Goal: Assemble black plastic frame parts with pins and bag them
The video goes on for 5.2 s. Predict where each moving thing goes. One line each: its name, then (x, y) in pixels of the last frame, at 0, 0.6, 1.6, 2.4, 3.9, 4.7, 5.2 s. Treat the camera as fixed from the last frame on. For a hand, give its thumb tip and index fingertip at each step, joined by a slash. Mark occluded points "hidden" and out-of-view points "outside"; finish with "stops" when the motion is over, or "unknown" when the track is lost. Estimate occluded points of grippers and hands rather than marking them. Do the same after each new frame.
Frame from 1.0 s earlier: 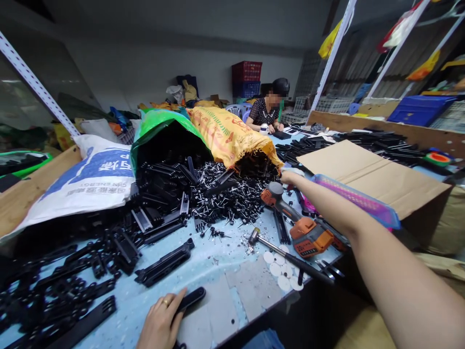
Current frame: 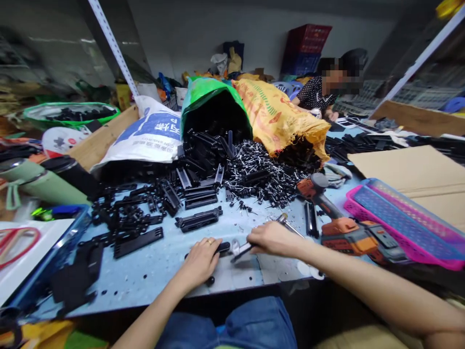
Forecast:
black plastic channel piece: (214, 249) (209, 251) (212, 257) (216, 255) (206, 261) (200, 262) (200, 263)
long black plastic support bar: (246, 249) (240, 260) (242, 259) (244, 256) (254, 257) (253, 270) (253, 274)
left hand: (218, 253)/(224, 240) (235, 275)/(226, 247) (239, 282)/(233, 253) (202, 231)/(206, 228) (197, 271)/(193, 274) (202, 271)/(202, 276) (201, 275)/(200, 269)
right hand: (253, 246)/(254, 238) (240, 265)/(246, 258) (245, 264)/(249, 254) (240, 240)/(238, 236) (214, 277)/(207, 255) (195, 266)/(187, 252) (204, 284)/(198, 263)

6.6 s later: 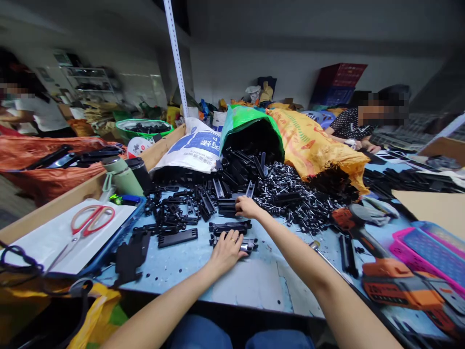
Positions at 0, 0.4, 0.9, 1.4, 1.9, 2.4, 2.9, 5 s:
black plastic channel piece: (238, 244) (229, 223) stops
black plastic channel piece: hidden (246, 229) (242, 258) (251, 253) (255, 247) (260, 241) (260, 239) hidden
short black plastic link arm: hidden hidden (192, 211) (236, 239) (244, 227) (247, 242) (247, 240) hidden
left hand: (247, 250)/(245, 232) (200, 204)/(194, 202) (203, 209)/(197, 204) (236, 242)/(240, 230) (239, 234)/(243, 220) (247, 248)/(252, 235) (246, 245)/(252, 235) unknown
right hand: (235, 213)/(238, 210) (244, 235)/(244, 220) (246, 266)/(241, 250) (251, 238)/(244, 232) (241, 278)/(231, 264) (255, 249)/(250, 230) (255, 249)/(251, 226) unknown

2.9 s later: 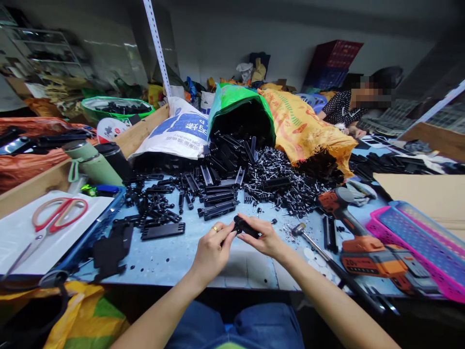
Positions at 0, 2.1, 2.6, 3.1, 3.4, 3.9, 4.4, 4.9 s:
black plastic channel piece: (247, 228) hidden hidden (235, 251) (235, 248) (220, 251) (228, 249) (227, 250)
short black plastic link arm: (234, 229) hidden hidden hidden (226, 271) stops
long black plastic support bar: hidden hidden hidden hidden (307, 165) (263, 216) (259, 266) (256, 262)

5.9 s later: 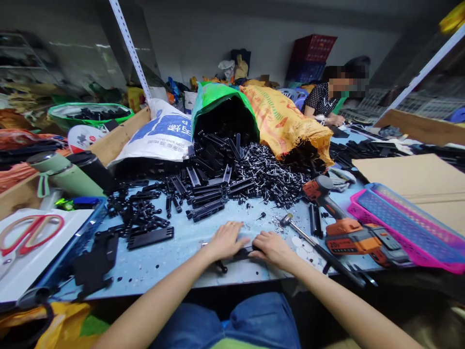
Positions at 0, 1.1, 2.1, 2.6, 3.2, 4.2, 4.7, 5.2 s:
black plastic channel piece: (227, 247) (220, 247) (228, 249) (230, 297) (221, 270) (232, 257) (201, 219) (201, 219)
long black plastic support bar: (251, 252) (248, 253) (253, 253) (247, 303) hidden hidden hidden hidden
black plastic channel piece: hidden hidden hidden hidden hidden hidden (226, 182) (222, 237)
left hand: (247, 235)/(244, 224) (200, 245)/(203, 239) (230, 250)/(225, 248) (197, 284)/(211, 297) (205, 256)/(199, 268) (226, 283)/(227, 244) (177, 200)/(171, 199) (173, 203)/(167, 204)
right hand: (250, 250)/(255, 245) (241, 240)/(243, 244) (251, 259)/(262, 249) (251, 273)/(235, 276) (220, 286)/(224, 253) (221, 224)/(215, 217) (229, 190)/(228, 183) (222, 248)/(217, 233)

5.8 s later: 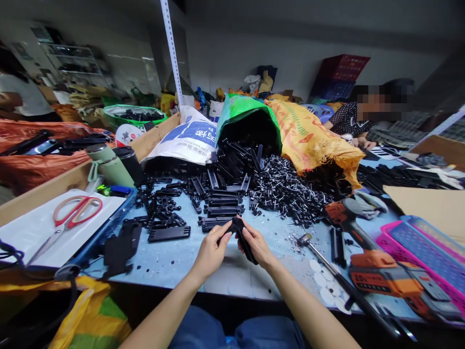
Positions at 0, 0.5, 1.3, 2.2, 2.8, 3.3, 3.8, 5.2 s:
black plastic channel piece: (245, 240) (247, 236) (243, 253) (236, 251) (239, 255) (239, 255) (231, 256) (239, 255)
short black plastic link arm: (228, 230) (229, 231) (226, 238) (227, 273) stops
long black plastic support bar: hidden hidden hidden (312, 171) (262, 249) (269, 271) (266, 268) (274, 264)
left hand: (231, 233)/(234, 221) (228, 234)/(233, 221) (227, 243)/(223, 227) (226, 252)/(237, 245) (236, 224)/(235, 223) (247, 249)/(248, 234) (253, 280)/(249, 251) (256, 218)/(259, 216)
right hand: (243, 228)/(237, 215) (244, 232)/(237, 216) (251, 225)/(250, 209) (314, 177)/(313, 178) (267, 266)/(253, 252) (265, 280)/(263, 269) (263, 273)/(268, 268) (281, 216)/(281, 216)

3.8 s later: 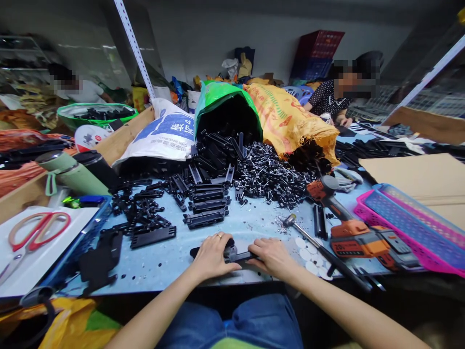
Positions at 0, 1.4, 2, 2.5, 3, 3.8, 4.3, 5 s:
black plastic channel piece: (214, 249) (224, 246) (224, 246) (226, 245) (221, 244) (233, 288) (213, 250) (204, 233)
short black plastic link arm: (208, 270) (208, 270) (208, 270) (213, 262) (209, 261) hidden hidden hidden
long black plastic support bar: (246, 256) (252, 252) (252, 252) (252, 252) (251, 252) (249, 281) hidden hidden
small black-headed metal pin: hidden (242, 204) (201, 222) (217, 221) hidden hidden hidden hidden
small black-headed metal pin: hidden (263, 196) (246, 223) (237, 233) hidden hidden hidden hidden
left hand: (239, 268)/(233, 241) (239, 208)/(242, 205) (205, 222)/(206, 215) (216, 225)/(219, 223) (202, 239)/(206, 237) (218, 274)/(222, 292) (218, 260)/(218, 239) (178, 203)/(173, 204)
right hand: (248, 260)/(253, 254) (265, 202)/(265, 201) (251, 225)/(248, 222) (243, 239)/(241, 240) (247, 254)/(237, 241) (264, 273)/(262, 287) (214, 201)/(212, 201) (204, 185)/(205, 184)

